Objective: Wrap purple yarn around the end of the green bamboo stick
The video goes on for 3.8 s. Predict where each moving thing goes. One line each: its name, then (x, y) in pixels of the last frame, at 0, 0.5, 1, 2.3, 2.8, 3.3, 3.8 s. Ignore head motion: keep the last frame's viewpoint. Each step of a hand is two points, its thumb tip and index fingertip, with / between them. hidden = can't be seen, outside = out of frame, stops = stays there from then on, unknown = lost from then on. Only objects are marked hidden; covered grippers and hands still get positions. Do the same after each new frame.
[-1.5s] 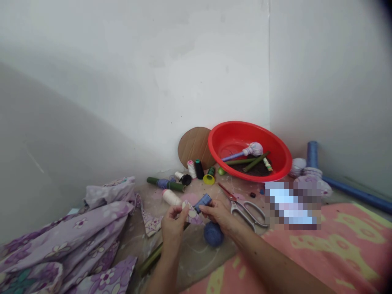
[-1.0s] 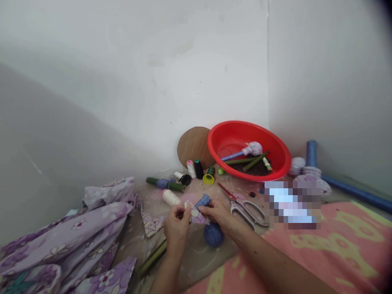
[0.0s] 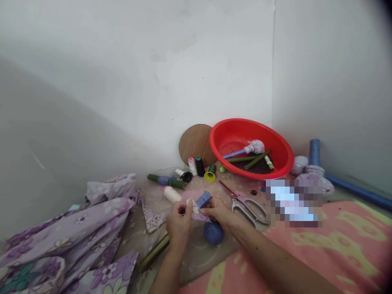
green bamboo stick with blue-purple yarn on its end: (176, 229) (175, 230) (175, 230) (177, 226) (177, 226) (179, 220) (176, 220)
small floral fabric strip: (195, 210) (195, 211) (195, 211) (191, 212) (189, 211) (186, 213) (182, 215)
left hand: (191, 203)/(189, 211) (190, 204)/(188, 212) (191, 205)/(191, 205) (193, 216)/(193, 210) (192, 215)/(192, 209) (190, 216)/(191, 210) (188, 218)/(191, 215)
right hand: (199, 212)/(199, 205) (198, 213)/(197, 208) (197, 212)/(197, 206) (196, 215)/(196, 209) (196, 212)/(196, 211) (198, 213)/(197, 216) (197, 213)/(195, 217)

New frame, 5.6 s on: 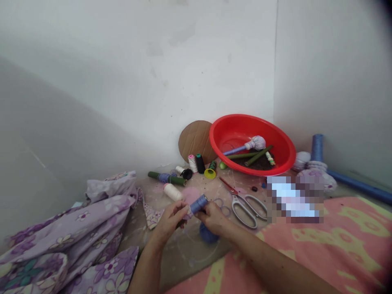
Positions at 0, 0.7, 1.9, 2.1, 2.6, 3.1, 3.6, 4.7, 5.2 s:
green bamboo stick with blue-purple yarn on its end: (181, 220) (180, 222) (178, 230) (177, 230) (178, 227) (178, 231) (177, 233) (178, 235) (181, 239)
small floral fabric strip: (187, 214) (186, 216) (183, 224) (183, 223) (184, 220) (184, 225) (184, 228) (184, 231) (189, 234)
left hand: (189, 208)/(190, 212) (189, 211)/(191, 212) (187, 216)/(184, 221) (186, 215)/(184, 221) (187, 213)/(186, 220) (187, 218)/(186, 230) (187, 220)/(186, 234) (186, 223)/(187, 231) (192, 229)/(195, 233)

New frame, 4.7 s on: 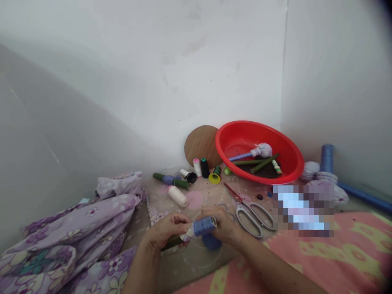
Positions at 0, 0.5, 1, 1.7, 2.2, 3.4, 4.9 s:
green bamboo stick with blue-purple yarn on its end: (183, 237) (186, 241) (190, 245) (193, 246) (190, 233) (189, 228) (184, 221)
small floral fabric strip: (189, 234) (194, 237) (200, 241) (204, 243) (198, 227) (196, 222) (192, 214)
left hand: (191, 226)/(192, 234) (197, 232)/(199, 237) (203, 236)/(205, 241) (206, 237)/(209, 242) (199, 222)/(202, 229) (197, 216)/(200, 221) (192, 208)/(195, 215)
right hand: (205, 223)/(198, 229) (205, 225)/(203, 225) (211, 224)/(212, 223) (208, 226)/(210, 226) (208, 216)/(211, 221) (203, 219)/(202, 220) (200, 213)/(203, 218)

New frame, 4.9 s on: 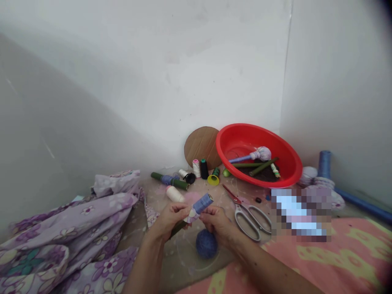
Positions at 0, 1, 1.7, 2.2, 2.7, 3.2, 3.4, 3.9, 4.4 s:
green bamboo stick with blue-purple yarn on its end: (183, 223) (182, 223) (181, 222) (183, 222) (185, 223) (185, 224) (185, 224) (184, 229) (181, 234)
small floral fabric strip: (192, 216) (194, 219) (191, 218) (191, 216) (193, 215) (194, 215) (194, 216) (189, 224) (187, 230)
left hand: (192, 209)/(194, 216) (190, 209)/(193, 217) (188, 208)/(189, 218) (190, 209)/(192, 218) (193, 208)/(195, 219) (193, 208)/(194, 219) (193, 209)/(193, 219) (190, 215)/(192, 228) (191, 222)/(190, 239)
right hand: (199, 215)/(202, 219) (207, 214)/(203, 216) (198, 224)/(199, 224) (198, 216)/(197, 220) (199, 213)/(196, 216) (203, 213)/(201, 220) (204, 214)/(201, 220) (204, 218)/(200, 224) (203, 222)/(201, 227)

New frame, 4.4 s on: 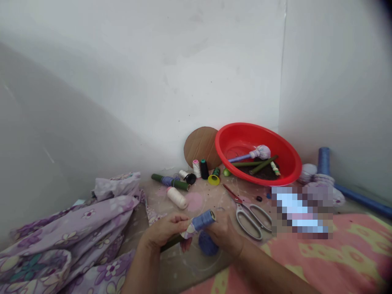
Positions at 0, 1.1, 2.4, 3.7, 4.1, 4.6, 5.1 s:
green bamboo stick with blue-purple yarn on its end: (183, 235) (185, 236) (192, 247) (192, 231) (193, 232) (189, 230) (186, 230)
small floral fabric strip: (189, 231) (193, 232) (203, 242) (198, 227) (198, 227) (194, 225) (192, 224)
left hand: (192, 223)/(192, 240) (193, 226)/(196, 235) (206, 240)/(208, 246) (201, 226)/(202, 230) (200, 223)/(202, 233) (196, 223)/(199, 230) (194, 219)/(197, 227)
right hand: (204, 222)/(202, 228) (208, 219)/(212, 225) (208, 225)/(206, 227) (208, 218)/(208, 225) (208, 217)/(209, 223) (206, 220)/(203, 226) (203, 223)/(201, 228)

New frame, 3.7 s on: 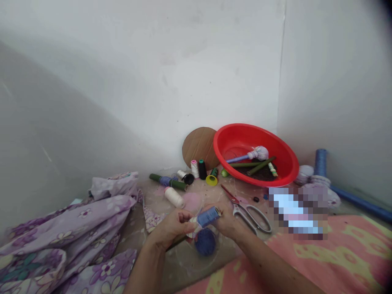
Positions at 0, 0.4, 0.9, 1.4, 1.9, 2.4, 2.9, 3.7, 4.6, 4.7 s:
green bamboo stick with blue-purple yarn on its end: (188, 231) (188, 232) (185, 231) (182, 230) (182, 228) (182, 225) (183, 224) (185, 230) (183, 228) (183, 227)
small floral fabric strip: (194, 227) (194, 227) (190, 225) (188, 225) (189, 222) (189, 219) (190, 217) (191, 223) (188, 221) (188, 221)
left hand: (197, 227)/(198, 231) (195, 223)/(198, 233) (192, 224)/(195, 230) (189, 219)/(193, 227) (190, 216)/(191, 224) (191, 213)/(191, 213) (191, 211)/(189, 210) (192, 217)/(194, 218) (188, 215)/(191, 213) (188, 213)/(190, 212)
right hand: (204, 219)/(204, 226) (204, 217)/(205, 224) (201, 220)/(199, 227) (198, 224)/(197, 228) (198, 221)/(191, 226) (198, 219)/(190, 224) (198, 216)/(192, 222) (199, 220)/(199, 222) (202, 210)/(201, 212) (200, 210)/(197, 212)

